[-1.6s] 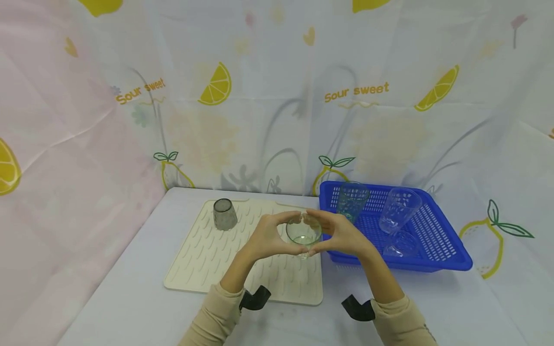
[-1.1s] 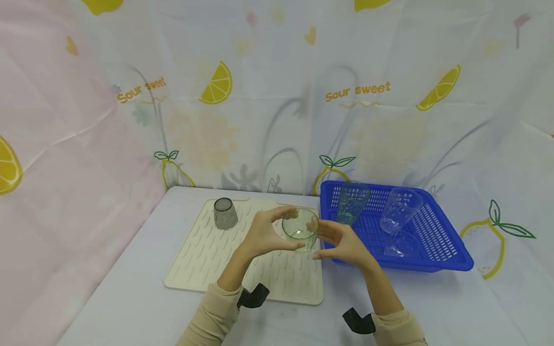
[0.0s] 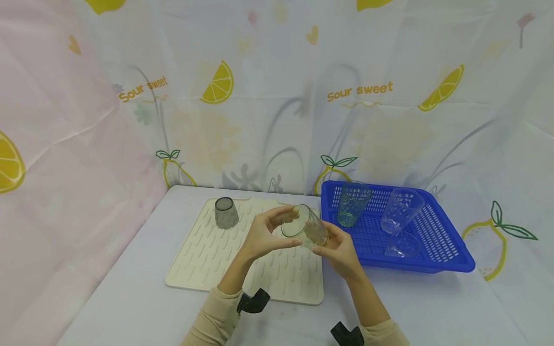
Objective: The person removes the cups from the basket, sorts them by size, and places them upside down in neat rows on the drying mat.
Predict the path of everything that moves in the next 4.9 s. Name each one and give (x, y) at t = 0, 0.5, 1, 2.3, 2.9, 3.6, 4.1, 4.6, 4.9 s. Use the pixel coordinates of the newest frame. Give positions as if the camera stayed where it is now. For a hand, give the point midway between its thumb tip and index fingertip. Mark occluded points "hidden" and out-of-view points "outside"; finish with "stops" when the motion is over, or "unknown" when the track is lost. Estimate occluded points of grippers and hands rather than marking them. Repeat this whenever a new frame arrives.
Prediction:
small light green cup: (305, 226) (309, 226) (310, 227) (314, 220) (310, 218) (293, 208) (274, 203) (263, 202) (259, 205)
left hand: (292, 225) (291, 229) (294, 236) (200, 258) (169, 272) (174, 276) stops
right hand: (308, 237) (313, 231) (315, 224) (319, 216) (317, 214) (298, 203) (273, 196) (260, 196) (253, 199)

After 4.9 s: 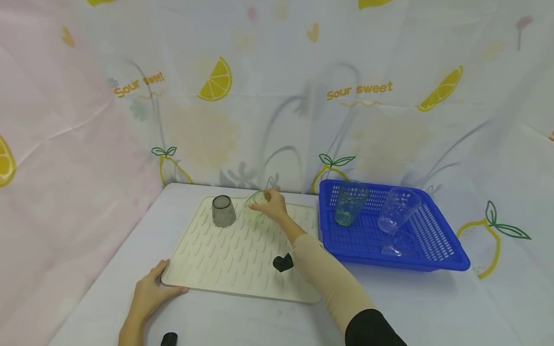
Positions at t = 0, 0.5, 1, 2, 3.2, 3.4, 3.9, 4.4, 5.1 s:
right hand: (251, 198) (247, 203) (248, 206) (257, 212) (318, 242) (342, 243) (407, 246) (431, 245) (416, 244)

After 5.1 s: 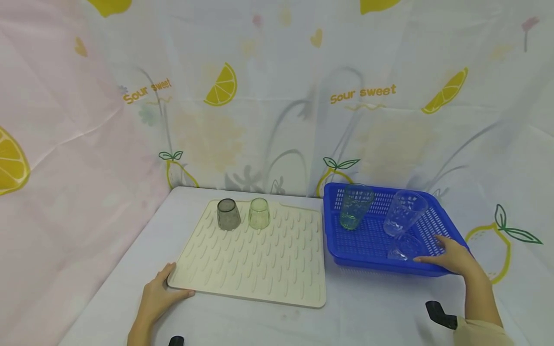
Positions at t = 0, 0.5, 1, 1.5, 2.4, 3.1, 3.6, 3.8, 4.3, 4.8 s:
small clear cup: (405, 249) (405, 249) (406, 247) (410, 239) (408, 237) (396, 231) (381, 229) (374, 230) (355, 235) (332, 239)
left hand: (177, 280) (177, 280) (177, 280) (177, 280) (176, 280) (189, 261) (215, 252) (225, 250) (244, 244) (269, 241)
right hand: (423, 247) (408, 249) (403, 249) (411, 232) (412, 231) (399, 226) (384, 226) (377, 225) (355, 231) (328, 238)

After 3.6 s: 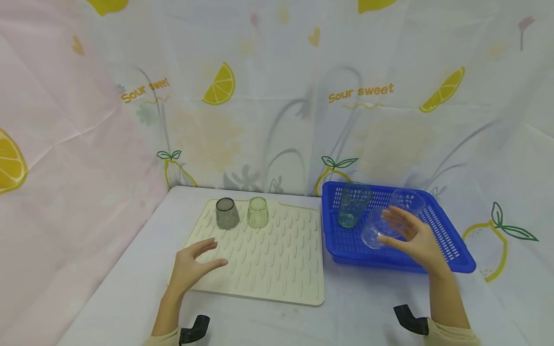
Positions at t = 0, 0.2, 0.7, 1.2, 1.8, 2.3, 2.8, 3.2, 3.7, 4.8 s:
small clear cup: (379, 228) (372, 229) (353, 233) (330, 237) (307, 244) (303, 247) (302, 248) (299, 245) stops
left hand: (214, 251) (224, 249) (243, 243) (268, 240) (291, 246) (296, 247) (296, 248) (294, 244) (293, 243) (286, 242)
right hand: (382, 224) (375, 224) (354, 229) (326, 236) (303, 243) (300, 246) (302, 248) (298, 256) (291, 268) (304, 252)

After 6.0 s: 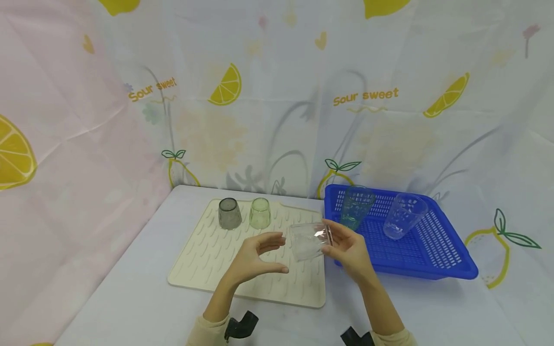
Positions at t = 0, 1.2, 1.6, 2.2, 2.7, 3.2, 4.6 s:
small clear cup: (310, 239) (315, 219) (315, 207) (304, 198) (299, 201) (295, 205) (293, 213)
left hand: (280, 252) (174, 272) (177, 276) stops
right hand: (317, 235) (323, 214) (323, 201) (309, 190) (299, 194) (291, 200) (288, 207)

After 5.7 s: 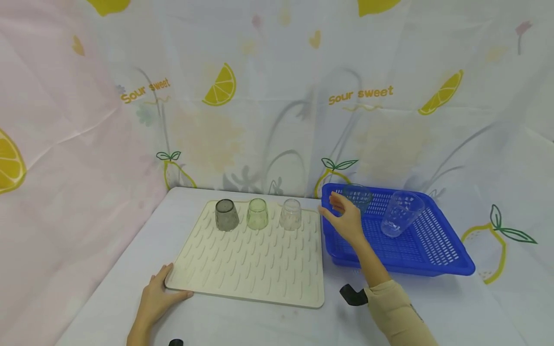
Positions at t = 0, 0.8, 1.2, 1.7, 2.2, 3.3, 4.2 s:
tall teal cup: (357, 202) (357, 202) (357, 202) (354, 207) (355, 211) (364, 211) (362, 214)
left hand: (175, 280) (175, 281) (174, 281) (174, 281) (175, 281) (174, 276) (216, 251)
right hand: (322, 201) (365, 198) (362, 198) (354, 198) (353, 201) (364, 202) (358, 205)

